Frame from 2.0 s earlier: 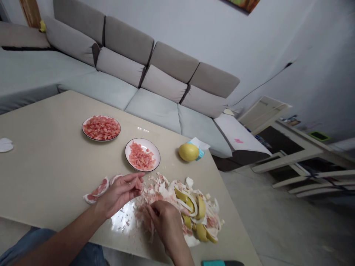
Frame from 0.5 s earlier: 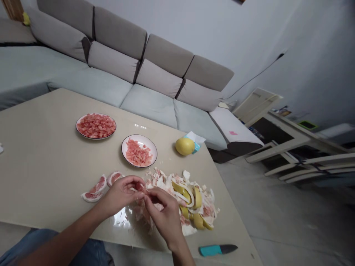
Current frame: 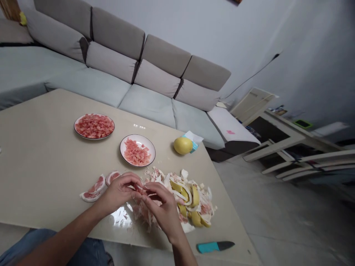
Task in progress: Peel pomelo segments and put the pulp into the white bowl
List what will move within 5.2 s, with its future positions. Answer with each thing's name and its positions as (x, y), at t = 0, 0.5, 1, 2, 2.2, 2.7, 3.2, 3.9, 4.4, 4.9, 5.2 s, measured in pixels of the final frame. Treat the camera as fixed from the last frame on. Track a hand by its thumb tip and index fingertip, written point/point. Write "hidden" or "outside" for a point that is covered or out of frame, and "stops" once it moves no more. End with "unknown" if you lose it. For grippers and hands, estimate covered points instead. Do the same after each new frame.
small piece of pink pomelo pulp: (140, 190) (140, 192) (141, 194) (142, 197) (142, 198) (134, 185) (145, 193) (140, 193) stops
left hand: (143, 196)/(142, 190) (143, 196)/(141, 190) (143, 194)/(140, 188) (142, 198)/(138, 194) (141, 199)/(136, 194) (135, 186)/(135, 181) (146, 194)/(147, 192) (139, 194)/(141, 198) (142, 192)/(139, 195) (144, 193)/(144, 192) (143, 193)/(142, 197)
right hand: (144, 195)/(142, 191) (144, 193)/(143, 191) (147, 191)/(147, 193) (149, 192)/(146, 194) (149, 192)/(146, 193) (161, 184)/(160, 185) (149, 190)/(148, 190) (144, 192)/(142, 193) (148, 191)/(145, 195) (148, 192)/(145, 193) (146, 191)/(144, 191)

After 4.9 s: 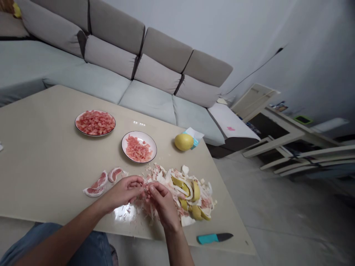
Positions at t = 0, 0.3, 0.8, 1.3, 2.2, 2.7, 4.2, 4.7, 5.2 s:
small piece of pink pomelo pulp: (145, 187) (144, 186) (145, 186) (142, 185) (136, 179) (138, 180) (142, 189) (145, 187) (140, 192)
left hand: (147, 188)/(147, 187) (145, 188)/(145, 192) (144, 191)/(147, 192) (143, 186)/(143, 192) (134, 169)/(140, 175) (141, 178)/(141, 178) (143, 190)/(144, 194) (146, 183)/(148, 185) (135, 171)/(147, 175)
right hand: (151, 187)/(147, 188) (149, 186)/(147, 187) (149, 186)/(148, 187) (147, 184)/(146, 185) (143, 181)/(142, 179) (140, 183)/(138, 182) (153, 157)/(148, 151) (155, 190)/(151, 186) (141, 202)/(143, 192)

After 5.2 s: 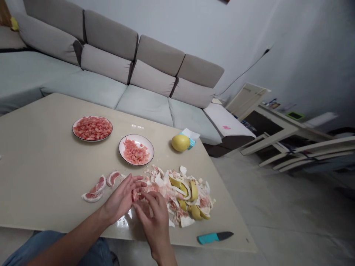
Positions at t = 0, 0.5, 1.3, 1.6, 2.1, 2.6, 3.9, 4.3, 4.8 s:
small piece of pink pomelo pulp: (137, 194) (145, 192) (148, 193) (146, 194) (146, 196) (144, 191) (146, 195) (148, 194) (146, 191)
left hand: (132, 174)/(143, 177) (146, 195)/(146, 192) (146, 196)/(148, 193) (148, 196)/(147, 194) (147, 197)/(147, 195) (144, 189)/(145, 186) (146, 197)/(147, 195) (147, 196)/(147, 192) (145, 191)/(143, 187)
right hand: (138, 204)/(140, 194) (147, 198)/(146, 190) (156, 193)/(155, 197) (148, 199)/(149, 193) (150, 198)/(145, 197) (157, 196)/(153, 193) (147, 198)/(146, 194) (152, 194)/(150, 196) (155, 191)/(152, 188)

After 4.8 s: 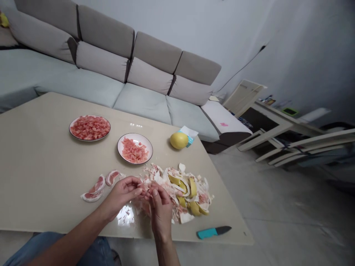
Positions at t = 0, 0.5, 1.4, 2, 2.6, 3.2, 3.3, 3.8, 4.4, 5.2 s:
small piece of pink pomelo pulp: (145, 189) (146, 193) (143, 191) (143, 192) (135, 188) (143, 193) (143, 194) (144, 192) stops
left hand: (144, 190)/(142, 185) (146, 194)/(143, 195) (144, 191)/(144, 191) (142, 192)/(143, 192) (135, 189)/(138, 189) (143, 194)/(144, 194) (143, 196)/(144, 195) (143, 193)/(144, 192) stops
right hand: (154, 189)/(152, 186) (152, 190)/(148, 189) (148, 197)/(145, 191) (148, 198)/(145, 192) (148, 197)/(145, 192) (145, 196)/(143, 195) (145, 196)/(144, 196) (147, 192)/(143, 193) (145, 191)/(141, 191) (145, 190)/(143, 190)

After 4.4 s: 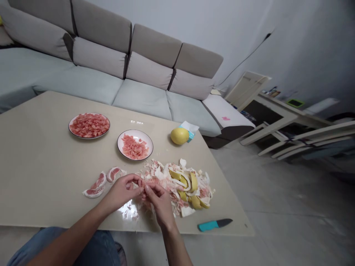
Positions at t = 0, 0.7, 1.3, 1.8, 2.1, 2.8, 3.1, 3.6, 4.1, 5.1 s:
right hand: (146, 187)/(142, 187) (145, 186)/(143, 186) (146, 187)/(145, 186) (148, 186)/(145, 185) (148, 186)/(143, 185) (153, 190)/(155, 174) (148, 182)/(144, 186) (145, 180)/(143, 184) (146, 183)/(145, 181) (145, 192)/(145, 183)

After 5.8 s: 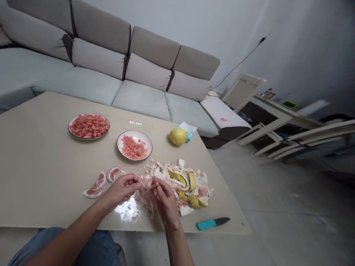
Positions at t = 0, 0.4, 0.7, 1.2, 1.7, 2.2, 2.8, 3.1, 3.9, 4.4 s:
small piece of pink pomelo pulp: (140, 183) (143, 184) (142, 186) (128, 161) (130, 162) (132, 165) (131, 165) (129, 146) hidden hidden
left hand: (143, 183)/(141, 188) (142, 184)/(140, 188) (144, 186)/(142, 189) (130, 155)/(132, 160) (132, 162)/(132, 162) (133, 166)/(133, 164) (133, 166)/(132, 166) (132, 147)/(131, 147) (141, 181)/(141, 175) (141, 188)/(141, 185)
right hand: (157, 187)/(155, 181) (149, 189)/(147, 182) (143, 188)/(142, 191) (142, 151)/(139, 146) (139, 150)/(136, 149) (134, 167)/(131, 166) (141, 163)/(139, 167) (148, 175)/(144, 175) (154, 181)/(146, 171) (149, 191)/(145, 189)

